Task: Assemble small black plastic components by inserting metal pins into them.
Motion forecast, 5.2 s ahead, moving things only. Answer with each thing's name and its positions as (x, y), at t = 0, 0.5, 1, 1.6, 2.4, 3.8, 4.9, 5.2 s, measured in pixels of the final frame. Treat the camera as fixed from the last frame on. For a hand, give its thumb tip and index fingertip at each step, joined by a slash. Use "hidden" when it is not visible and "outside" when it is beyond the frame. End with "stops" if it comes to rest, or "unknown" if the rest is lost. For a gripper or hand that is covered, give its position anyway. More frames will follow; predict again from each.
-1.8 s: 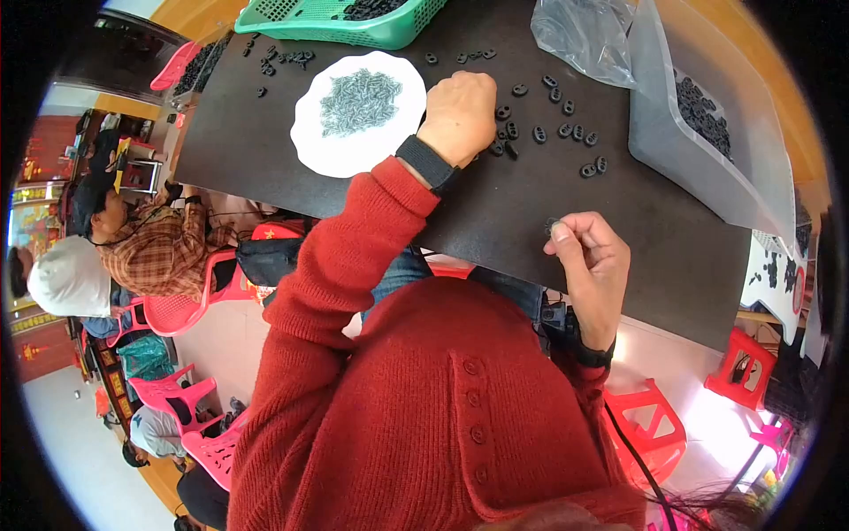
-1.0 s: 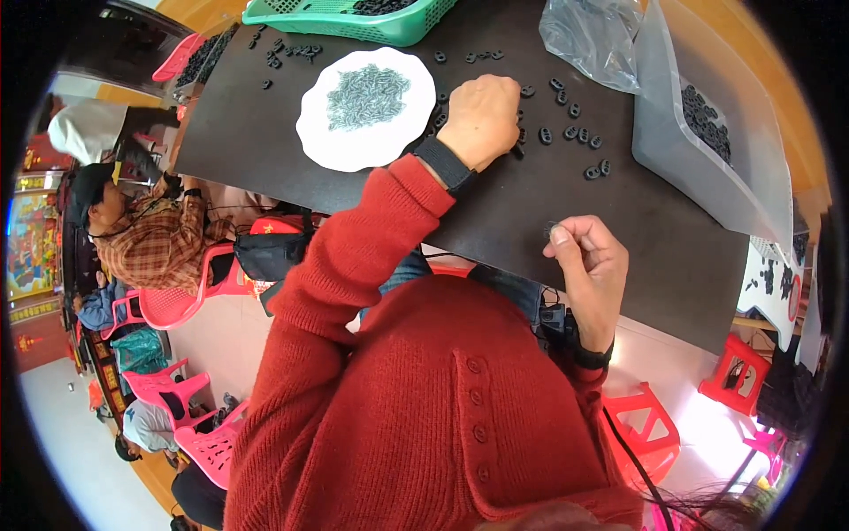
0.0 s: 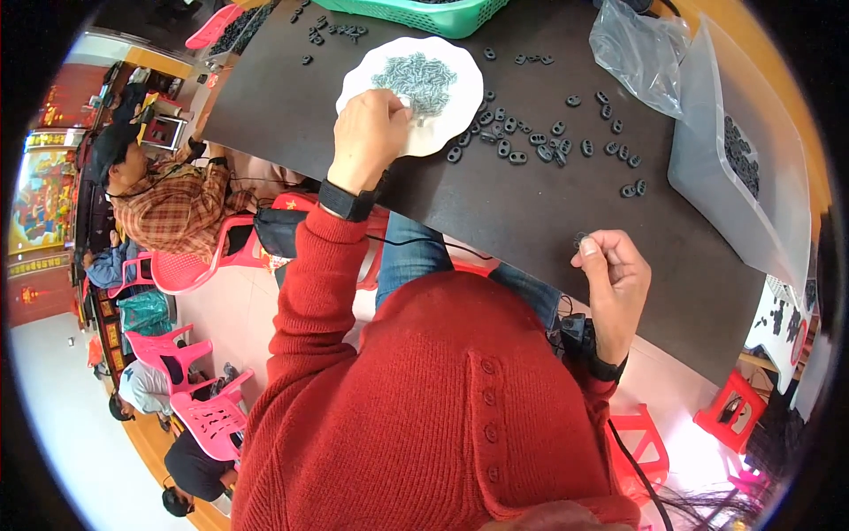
black plastic inner plunger: (575, 241) (572, 237) (534, 215) (533, 197) (546, 199) (559, 210) (559, 217) (580, 221)
small metal spring: hidden hidden (426, 112) (513, 179) (536, 196) (547, 204) (546, 212) (567, 214)
left hand: (400, 128)/(392, 128) (388, 119)/(394, 127) (404, 121)/(421, 123) (492, 190)/(506, 185) (517, 204)/(525, 202) (519, 199)/(536, 210) (517, 214)/(525, 220) (452, 189)/(450, 170)

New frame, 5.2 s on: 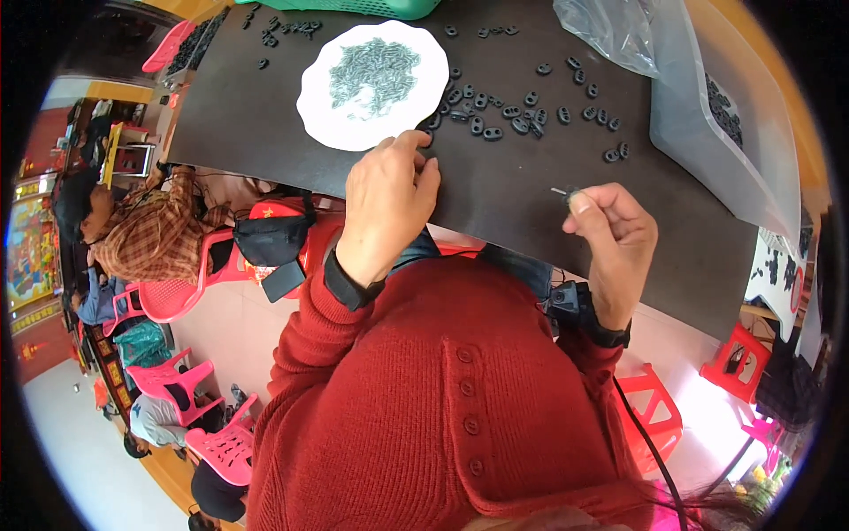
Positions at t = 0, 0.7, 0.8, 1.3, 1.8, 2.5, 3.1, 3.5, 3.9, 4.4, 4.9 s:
black oval two-hole plastic housing: (492, 133) (505, 138) (508, 139) (520, 145) (514, 154) (521, 172) (525, 179) (532, 171) (533, 178) (534, 184) (534, 187)
left hand: (428, 180)/(423, 161) (490, 155)/(488, 140) (492, 153)/(490, 144) (505, 149)/(521, 149) (494, 154)/(520, 154) (499, 176)/(520, 167) (509, 175)/(522, 188) (514, 186)/(525, 169) (521, 203)/(532, 171) (524, 208)/(534, 182) (516, 211)/(534, 186)

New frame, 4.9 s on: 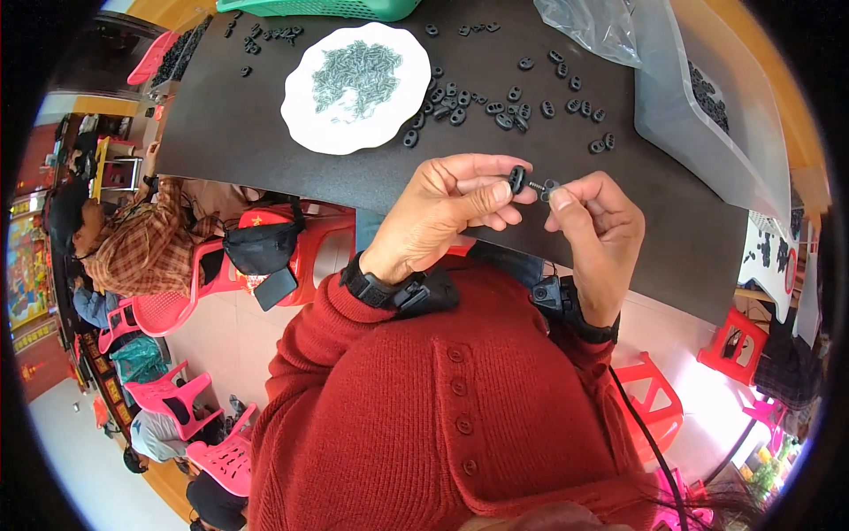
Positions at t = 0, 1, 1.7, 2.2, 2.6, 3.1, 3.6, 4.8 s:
black plastic inner plunger: (549, 190) (543, 196) (535, 210) (538, 213) (535, 217) hidden hidden hidden
black oval two-hole plastic housing: (517, 179) (517, 184) (525, 201) (526, 207) (525, 212) (523, 212) (522, 206) (712, 125)
left hand: (500, 203)/(518, 178) (507, 208)/(516, 183) (512, 224)/(524, 197) (512, 223)/(496, 189) (513, 229)/(492, 191) (512, 230)/(496, 206) (511, 223)/(493, 219) (493, 212)/(498, 197)
right hand: (553, 209)/(555, 219) (547, 214)/(552, 226) (536, 223)/(533, 213) (537, 224)/(509, 194) (530, 229)/(509, 208) (527, 225)/(508, 210) (525, 215)/(509, 204) (695, 138)/(707, 121)

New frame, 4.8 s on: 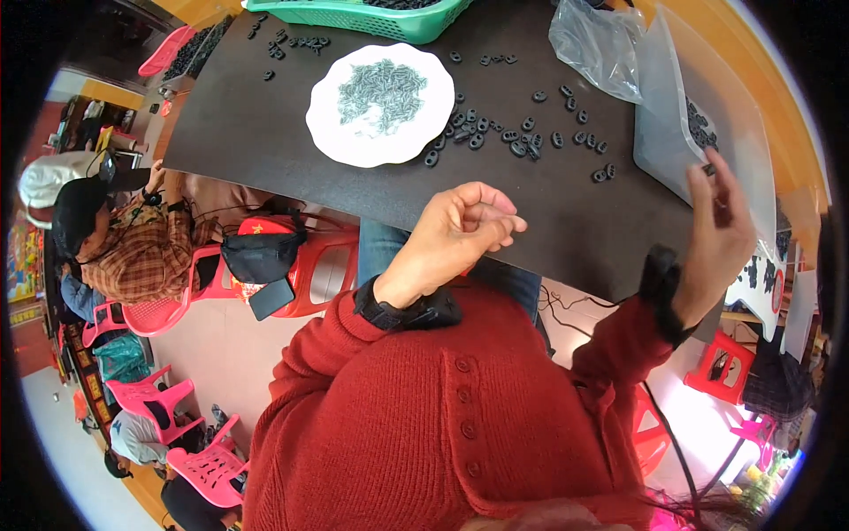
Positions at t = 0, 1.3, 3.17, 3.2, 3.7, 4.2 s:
black oval two-hole plastic housing: (519, 149) (526, 147) (480, 204) (483, 203) (457, 201) hidden
left hand: (504, 242)/(509, 229) (486, 237)/(488, 228) (478, 223)/(481, 223) (480, 222)/(483, 223) (459, 218)/(449, 225) (473, 196)/(463, 205)
right hand: (693, 183)/(704, 166) (530, 167)/(537, 152) (515, 155)/(517, 145) (520, 130)/(523, 123) (498, 73)/(503, 66) (539, 72)/(546, 69)

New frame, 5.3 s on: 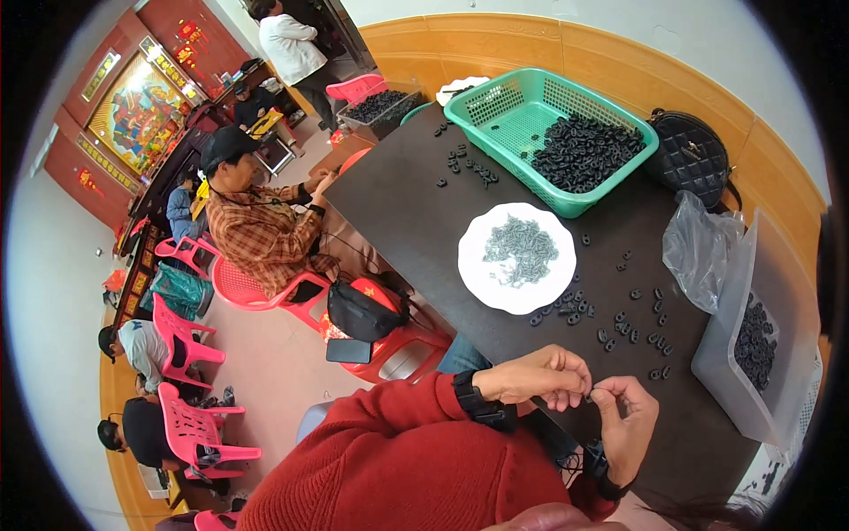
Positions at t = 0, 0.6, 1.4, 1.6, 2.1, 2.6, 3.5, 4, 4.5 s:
black oval two-hole plastic housing: (585, 394) (588, 386) (577, 368) (574, 364) (569, 354) stops
left hand: (583, 396)/(580, 407) (588, 393)/(578, 405) (569, 381)/(574, 370) (569, 377)/(572, 367) (540, 357)/(540, 352) (485, 286)/(481, 281) (500, 279)/(498, 275) (495, 274)/(497, 276) (504, 292)/(505, 291)

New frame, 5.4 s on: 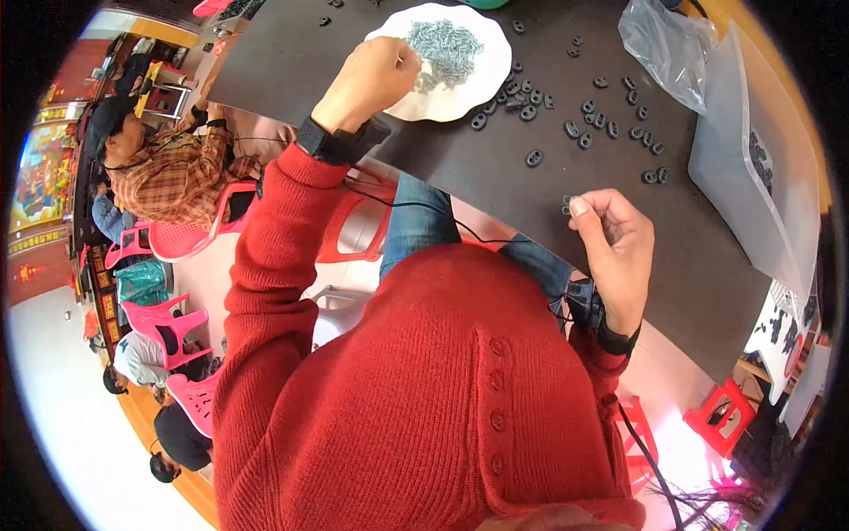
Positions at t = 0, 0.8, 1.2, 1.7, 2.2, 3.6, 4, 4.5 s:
black plastic inner plunger: (568, 204) (559, 208) (555, 207) (530, 191) (551, 186) hidden hidden hidden
small metal spring: hidden hidden (400, 35) (386, 41) (453, 87) (538, 173) (520, 168) (484, 139)
left hand: (410, 73)/(403, 73) (405, 74)/(405, 72) (387, 50)/(396, 58) (366, 60)/(386, 61) (426, 97)/(444, 100) (521, 187)/(530, 179) (500, 171)/(518, 170) (473, 153)/(491, 159)
right hand: (574, 218)/(574, 225) (570, 216)/(571, 226) (565, 218)/(565, 227) (540, 205)/(542, 213) (562, 201)/(570, 204) (538, 193)/(546, 187) (526, 189)/(534, 184) (495, 165)/(492, 149)

